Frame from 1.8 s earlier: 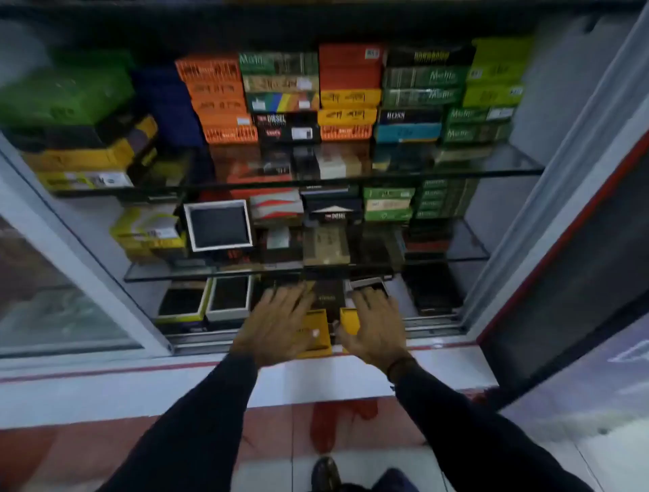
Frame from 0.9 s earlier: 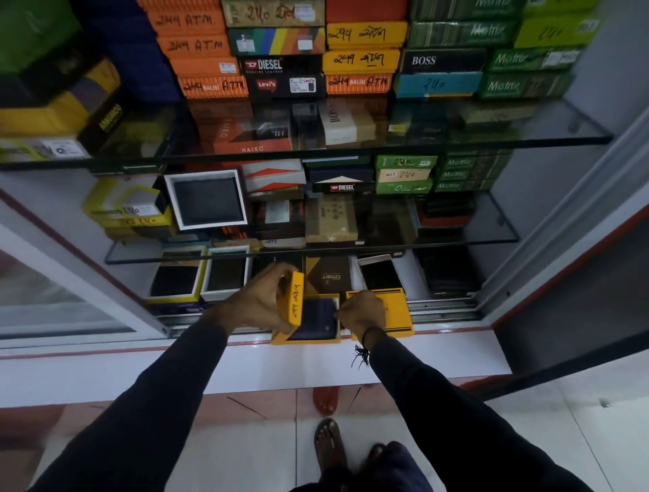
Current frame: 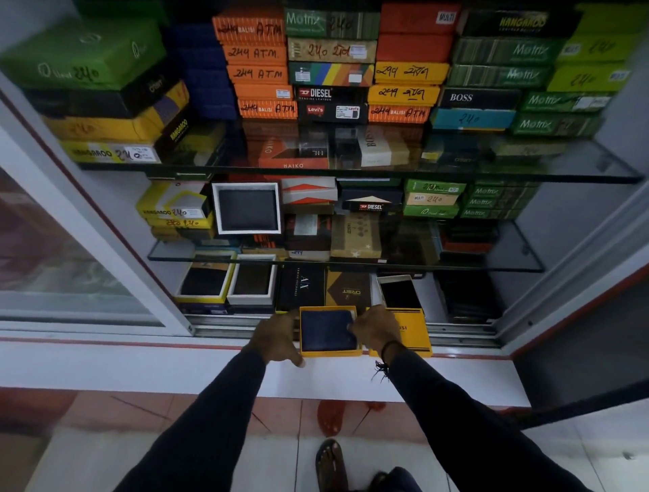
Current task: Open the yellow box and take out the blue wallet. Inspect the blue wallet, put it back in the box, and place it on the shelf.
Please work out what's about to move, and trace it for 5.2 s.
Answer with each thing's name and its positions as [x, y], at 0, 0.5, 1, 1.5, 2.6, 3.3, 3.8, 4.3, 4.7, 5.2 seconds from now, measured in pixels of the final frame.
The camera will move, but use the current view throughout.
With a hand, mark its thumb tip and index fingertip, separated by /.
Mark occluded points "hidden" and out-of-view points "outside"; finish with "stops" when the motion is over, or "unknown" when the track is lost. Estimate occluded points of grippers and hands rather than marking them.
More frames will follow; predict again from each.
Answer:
yellow wallet box: [329, 332] [330, 332] [336, 343] [336, 343] [336, 343] [336, 343] [336, 343] [336, 343] [336, 343] [325, 324]
blue zip wallet: [328, 331] [327, 327] [348, 314] [353, 315] [338, 307] [379, 317] [358, 312] [351, 318] [329, 328] [323, 323]
left hand: [306, 374]/[306, 325] [319, 364]/[310, 319] [321, 343]/[321, 308] [328, 316]/[329, 320] [317, 323]/[319, 319] [352, 334]/[354, 308] [337, 328]/[338, 299] [331, 325]/[327, 308] [312, 330]/[309, 330] [304, 324]/[301, 332]
right hand: [349, 323]/[358, 323] [333, 321]/[344, 319] [370, 305]/[370, 303] [365, 312]/[350, 315] [339, 315]/[334, 314] [378, 318]/[369, 321] [374, 322]/[381, 305] [370, 311]/[371, 299] [347, 327]/[348, 322] [338, 317]/[343, 316]

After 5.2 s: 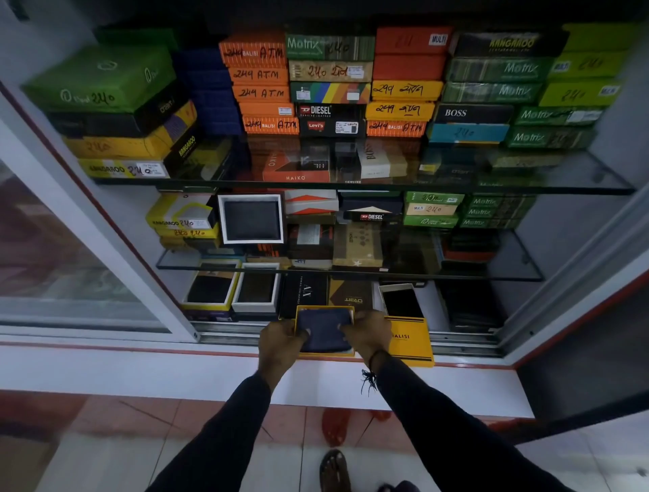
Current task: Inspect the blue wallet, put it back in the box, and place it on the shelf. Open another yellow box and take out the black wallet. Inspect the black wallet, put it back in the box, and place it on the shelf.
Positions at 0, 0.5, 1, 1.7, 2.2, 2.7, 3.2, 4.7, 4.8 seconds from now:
yellow wallet box: [326, 332] [356, 246] [352, 216] stops
blue zip wallet: [324, 331] [355, 246] [352, 217] stops
yellow wallet box: [404, 341] [404, 341] [404, 341] [405, 339] [408, 339] [365, 335] [345, 342] [349, 352] [349, 352]
black zip wallet: hidden hidden hidden hidden [414, 345] [368, 333] [342, 342] [343, 313] [345, 310]
left hand: [306, 331]/[303, 340] [334, 250]/[322, 240] [333, 219]/[320, 215] [427, 374]/[422, 322] [409, 356]/[409, 295] [324, 362]/[314, 306] [333, 375]/[325, 326] [317, 314]/[321, 320] [320, 316]/[321, 318]
right hand: [339, 325]/[344, 324] [381, 244]/[393, 239] [378, 220]/[384, 210] [443, 356]/[439, 362] [419, 356]/[429, 367] [401, 342]/[403, 345] [360, 345]/[367, 342] [386, 312]/[380, 311] [380, 309]/[376, 308]

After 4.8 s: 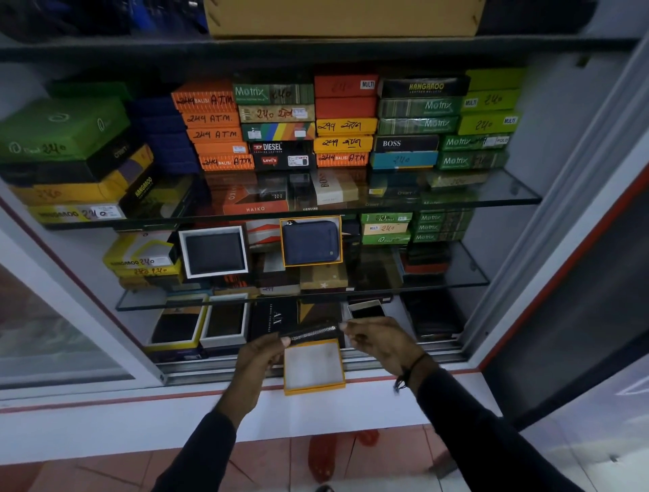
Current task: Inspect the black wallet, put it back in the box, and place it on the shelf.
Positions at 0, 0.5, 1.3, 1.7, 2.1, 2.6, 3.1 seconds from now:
yellow wallet box: [313, 366] [313, 366] [313, 366] [313, 366] [313, 366] [310, 367] [372, 295]
black zip wallet: [313, 332] [307, 334] [331, 346] [321, 332] [317, 346] [313, 364] [371, 292]
left hand: [288, 341]/[290, 343] [289, 348]/[288, 343] [310, 375]/[306, 328] [298, 354]/[303, 336] [297, 349]/[294, 335] [298, 361]/[289, 366] [355, 295]/[346, 296]
right hand: [344, 327]/[341, 327] [322, 334]/[323, 331] [360, 322]/[347, 337] [346, 342]/[346, 327] [340, 343]/[343, 333] [323, 359]/[337, 359] [387, 285]/[399, 289]

